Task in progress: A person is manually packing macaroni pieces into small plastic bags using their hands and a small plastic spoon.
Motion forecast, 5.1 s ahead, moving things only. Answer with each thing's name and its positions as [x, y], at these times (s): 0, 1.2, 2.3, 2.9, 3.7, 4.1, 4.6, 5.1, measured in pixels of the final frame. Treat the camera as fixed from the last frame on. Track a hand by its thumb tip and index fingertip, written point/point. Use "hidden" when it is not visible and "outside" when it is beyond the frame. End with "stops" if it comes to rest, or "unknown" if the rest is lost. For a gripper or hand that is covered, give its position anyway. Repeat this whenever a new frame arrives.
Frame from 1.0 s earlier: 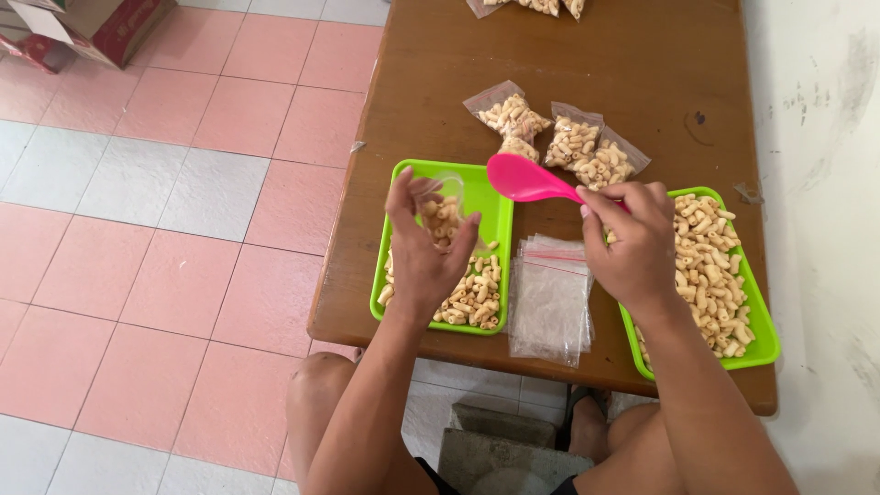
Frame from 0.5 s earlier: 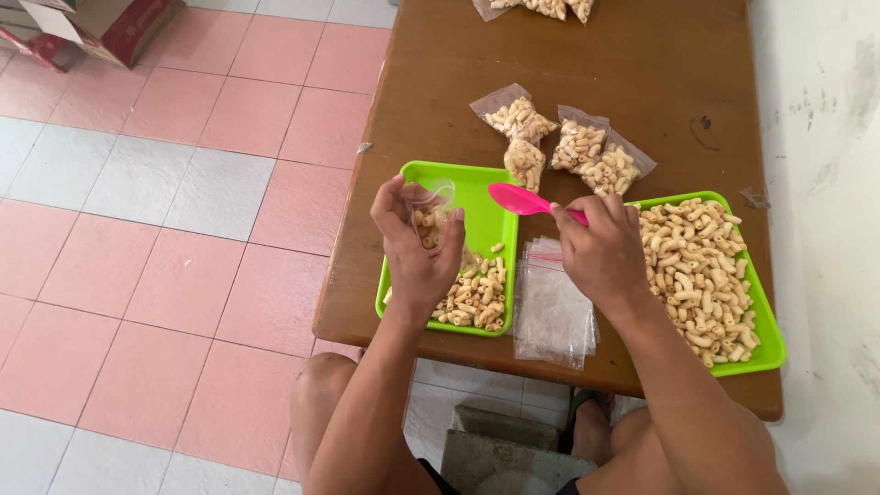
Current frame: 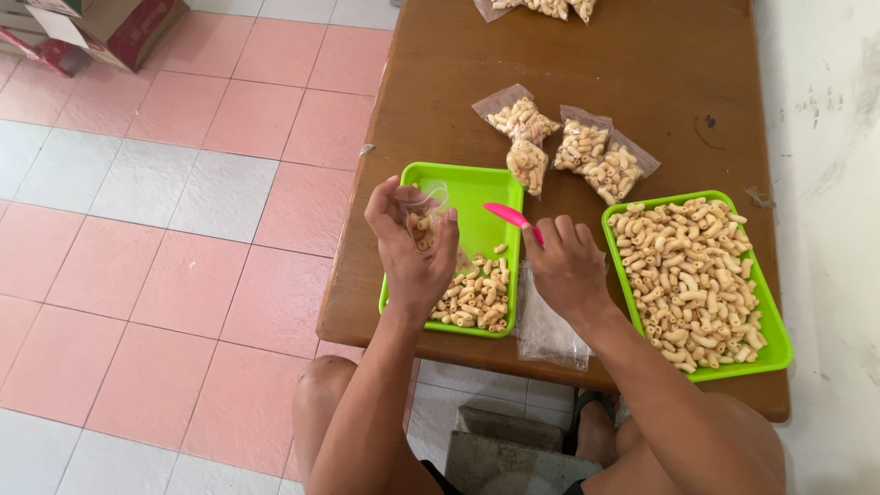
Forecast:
pink plastic spoon: [514, 217] [508, 245] [490, 255] [501, 228] [526, 193] [525, 194] [532, 177] [505, 202]
clear zip bag of macaroni: [428, 221] [432, 220] [430, 218] [431, 215] [470, 227] [472, 227] [469, 224] [481, 248]
left hand: [448, 213]/[391, 181] [452, 209]/[395, 178] [452, 208]/[392, 176] [459, 209]/[394, 174] [501, 229]/[447, 182] [506, 230]/[452, 182] [500, 224]/[451, 179] [485, 216]/[442, 183]
right hand: [538, 235]/[530, 232] [532, 255]/[532, 255] [522, 261]/[516, 258] [548, 243]/[539, 231] [585, 223]/[572, 212] [590, 226]/[576, 216] [600, 214]/[591, 204] [498, 270]/[511, 244]

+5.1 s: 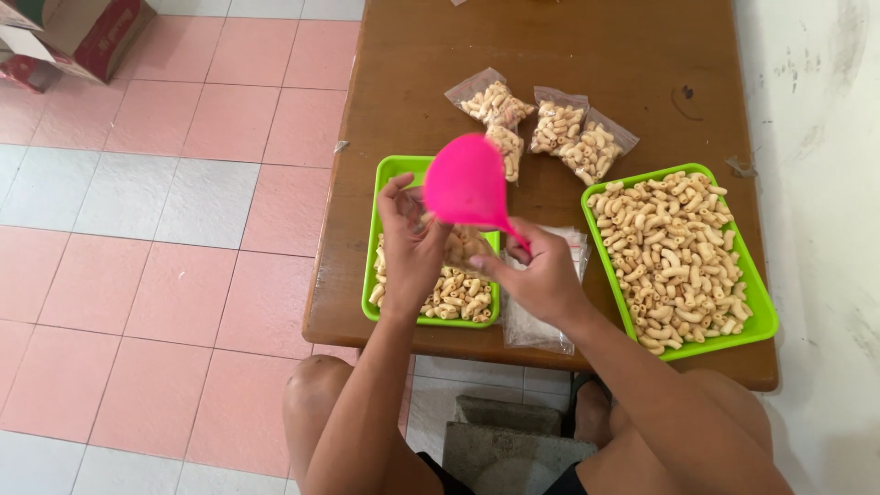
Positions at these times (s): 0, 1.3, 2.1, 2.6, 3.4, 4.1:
pink plastic spoon: [474, 193] [561, 226] [568, 120] [484, 232] [481, 243] [553, 157]
clear zip bag of macaroni: [454, 241] [508, 215] [362, 161] [327, 167] [339, 164] [455, 210]
left hand: [455, 208]/[410, 177] [526, 272]/[497, 201] [418, 199]/[364, 149] [382, 200]/[332, 166] [388, 196]/[339, 164] [465, 252]/[441, 228]
right hand: [472, 262]/[484, 234] [547, 237]/[558, 249] [603, 179]/[569, 183] [520, 232]/[512, 225] [518, 240]/[514, 238] [616, 174]/[609, 163]

